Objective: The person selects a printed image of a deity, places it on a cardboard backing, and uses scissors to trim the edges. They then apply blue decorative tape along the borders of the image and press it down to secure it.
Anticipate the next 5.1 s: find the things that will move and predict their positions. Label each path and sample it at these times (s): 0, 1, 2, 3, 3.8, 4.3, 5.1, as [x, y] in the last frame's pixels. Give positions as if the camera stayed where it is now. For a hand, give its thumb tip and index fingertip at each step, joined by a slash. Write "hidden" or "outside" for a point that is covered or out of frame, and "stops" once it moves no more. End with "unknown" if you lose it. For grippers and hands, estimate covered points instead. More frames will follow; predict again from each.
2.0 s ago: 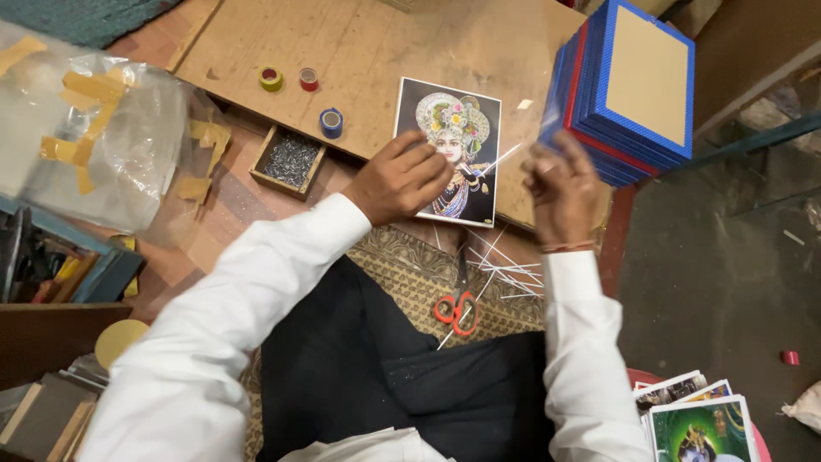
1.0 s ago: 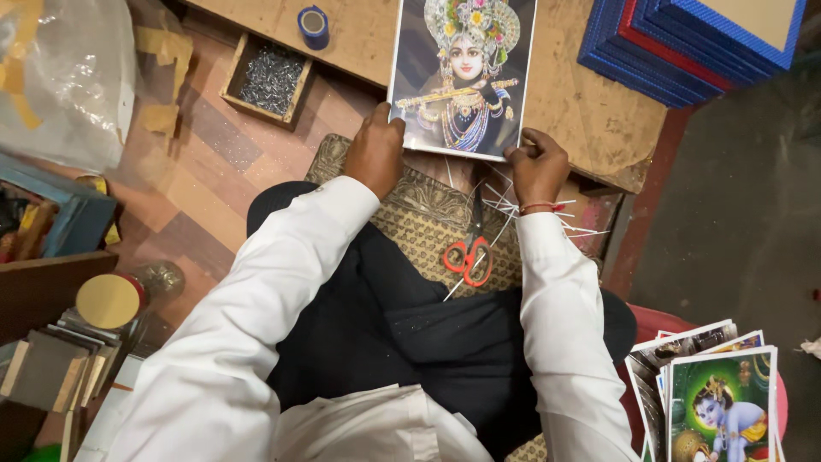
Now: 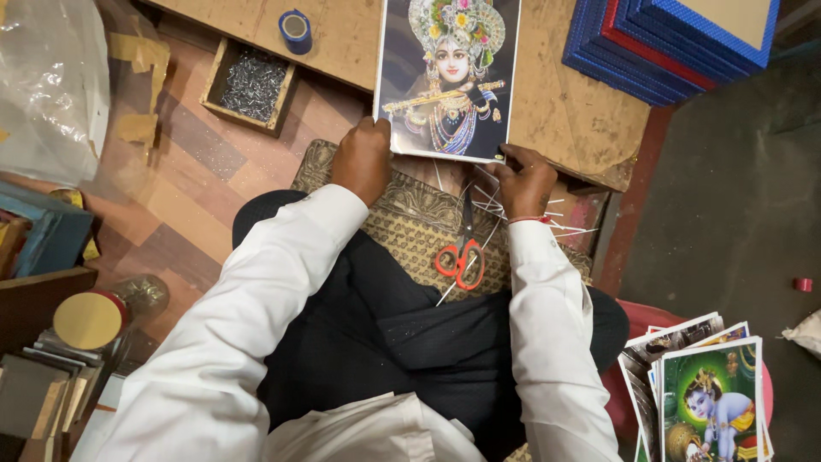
blue dotted tape roll: [295, 31] [295, 31] [295, 31] [295, 31] [295, 31] [295, 24] [439, 198]
left hand: [383, 149]/[382, 140] [388, 144]/[386, 129] [383, 145]/[386, 105] [392, 151]/[386, 128] [396, 146]/[386, 113] [306, 43]/[300, 20] [424, 202]/[428, 191]
right hand: [493, 167]/[505, 147] [498, 162]/[512, 144] [516, 56]/[532, 22] [496, 164]/[504, 133] [500, 159]/[508, 132] [464, 206]/[472, 195] [447, 204]/[446, 179]

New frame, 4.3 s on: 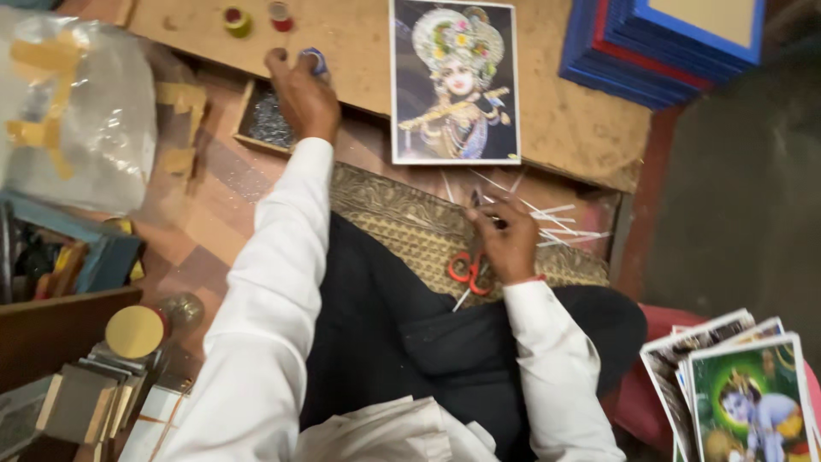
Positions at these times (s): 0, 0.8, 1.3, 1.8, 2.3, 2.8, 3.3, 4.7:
blue dotted tape roll: [313, 62] [449, 205] [449, 203] [440, 200] [371, 178] [376, 177] [377, 177] [383, 174]
left hand: [323, 78]/[317, 58] [436, 211]/[439, 202] [442, 211]/[442, 201] [452, 212]/[436, 209] [394, 180]/[361, 185] [390, 175]/[382, 173] [391, 174]/[385, 172] [397, 168]/[389, 170]
right hand: [474, 214]/[481, 204] [457, 212]/[455, 189] [466, 201]/[465, 196] [475, 192]/[478, 194] [519, 178]/[522, 183] [520, 177]/[523, 185] [520, 176]/[522, 183] [522, 170]/[524, 180]

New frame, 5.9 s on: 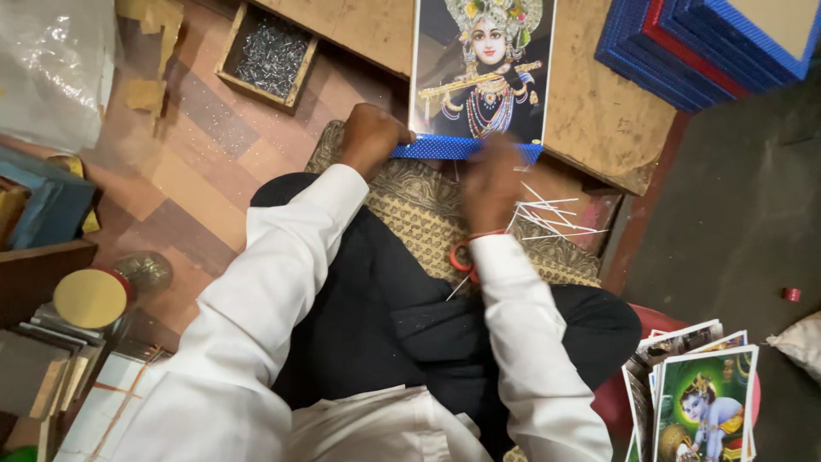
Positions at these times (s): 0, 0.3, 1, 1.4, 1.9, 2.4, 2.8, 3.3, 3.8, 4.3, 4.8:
orange-handled scissors: [463, 257] [463, 257] [463, 257] [463, 257] [463, 257] [477, 236] [415, 246] [412, 214] [411, 215] [411, 214] [445, 239]
left hand: [410, 135]/[406, 135] [411, 133]/[408, 134] [413, 128]/[412, 99] [411, 127]/[425, 105] [412, 127]/[425, 104] [406, 127]/[425, 102] [402, 130]/[422, 105] [405, 129]/[423, 104] [408, 129]/[423, 104] [407, 129]/[423, 104] [399, 118]/[419, 91]
right hand: [492, 162]/[495, 139] [446, 174]/[452, 137] [513, 142]/[532, 131] [525, 144]/[534, 134] [528, 154]/[531, 143] [469, 246]/[485, 231] [431, 258]/[402, 257] [415, 221]/[396, 216] [405, 223]/[396, 213] [410, 221]/[395, 215] [447, 267]/[456, 241]

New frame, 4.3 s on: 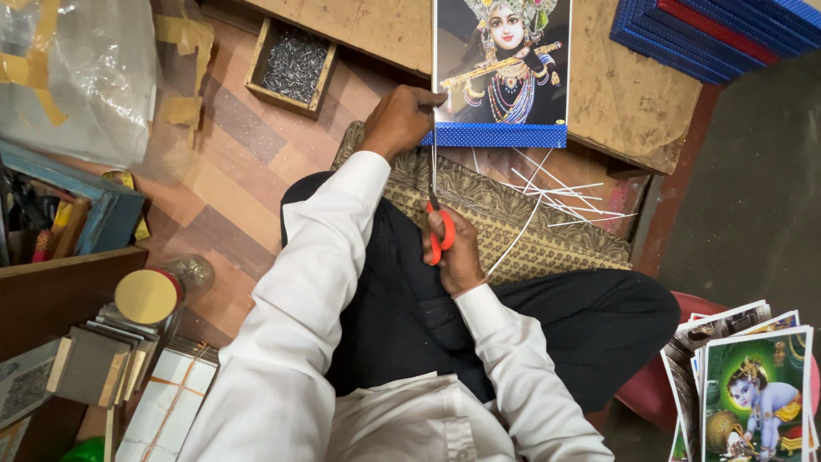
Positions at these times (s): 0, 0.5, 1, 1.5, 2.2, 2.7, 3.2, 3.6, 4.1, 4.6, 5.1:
deity print on cardboard backing: [502, 54] [503, 56] [502, 47] [515, 52] [637, 123] [596, 309] [603, 354] [581, 356] [648, 393] [592, 329] [652, 393]
orange-handled scissors: [435, 205] [470, 229] [461, 231] [466, 239] stops
left hand: [427, 122]/[441, 97] [419, 112]/[436, 85] [389, 11]/outside [465, 100]/[457, 107] [637, 147]/[655, 78] [569, 256]/[570, 243] [562, 286]/[571, 271] [569, 307]/[574, 289] [567, 328]/[575, 302] [530, 299]/[530, 279] [586, 422]/[624, 406]
right hand: [435, 211]/[420, 207] [474, 257]/[481, 230] [469, 239]/[479, 214] [467, 179]/[467, 162] [673, 219]/[689, 201] [721, 328]/[754, 310] [685, 313]/[740, 301] [693, 323]/[719, 294] [682, 356]/[697, 324] [711, 343]/[718, 327] [723, 348]/[815, 341]

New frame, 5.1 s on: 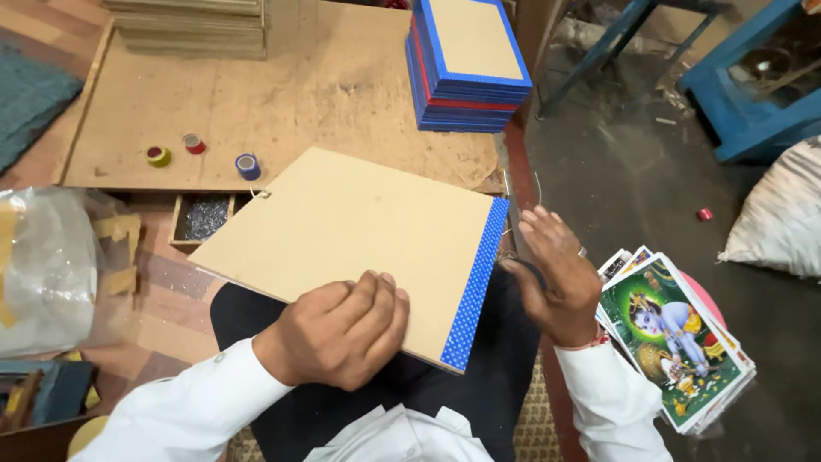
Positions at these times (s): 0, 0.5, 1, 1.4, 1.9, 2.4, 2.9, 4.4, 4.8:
deity print on cardboard backing: [366, 254] [342, 235] [333, 258] [378, 226] [354, 180] [340, 160] stops
left hand: [390, 312]/[396, 287] [385, 303]/[387, 279] [385, 331]/[388, 308] [333, 226]/[329, 213] [290, 181]/[306, 180] [347, 226]/[346, 232] [339, 214]/[336, 219] [318, 221]/[309, 217] [318, 219]/[311, 213]
right hand: [501, 259]/[519, 226] [442, 372]/[422, 364] [494, 280]/[482, 280] [522, 219]/[507, 207] [433, 249]/[425, 237] [402, 220]/[397, 213] [407, 209]/[404, 207] [410, 201]/[414, 201] [414, 202]/[417, 200]

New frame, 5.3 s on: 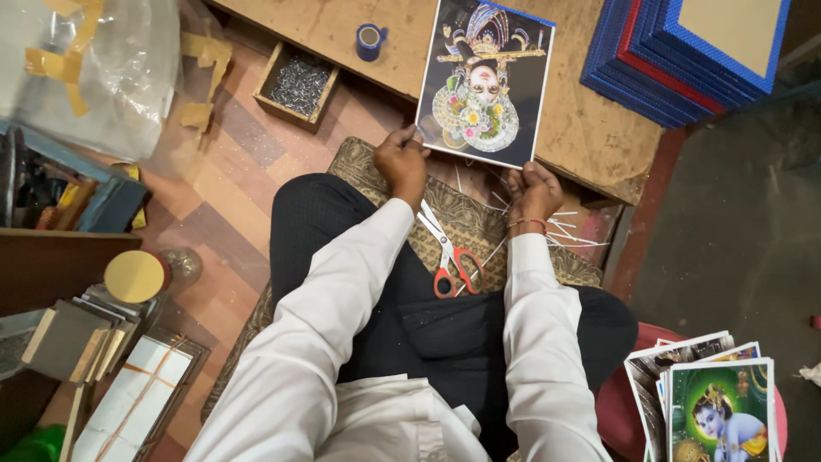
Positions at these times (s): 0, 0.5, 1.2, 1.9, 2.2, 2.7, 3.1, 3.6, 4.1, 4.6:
blue dotted tape roll: [369, 42] [369, 42] [461, 141] [458, 193] [449, 191] [388, 158] [394, 157] stops
left hand: [420, 132]/[416, 123] [411, 130]/[403, 117] [447, 154]/[443, 137] [460, 210]/[448, 202] [450, 202]/[433, 194] [402, 164]/[373, 157] [407, 158]/[401, 155] stops
right hand: [531, 162]/[533, 162] [529, 166]/[530, 162] [534, 185]/[532, 176] [476, 199]/[476, 199] [481, 190]/[486, 192] [517, 190]/[518, 197] [522, 188]/[522, 197] [525, 187]/[524, 195] stops

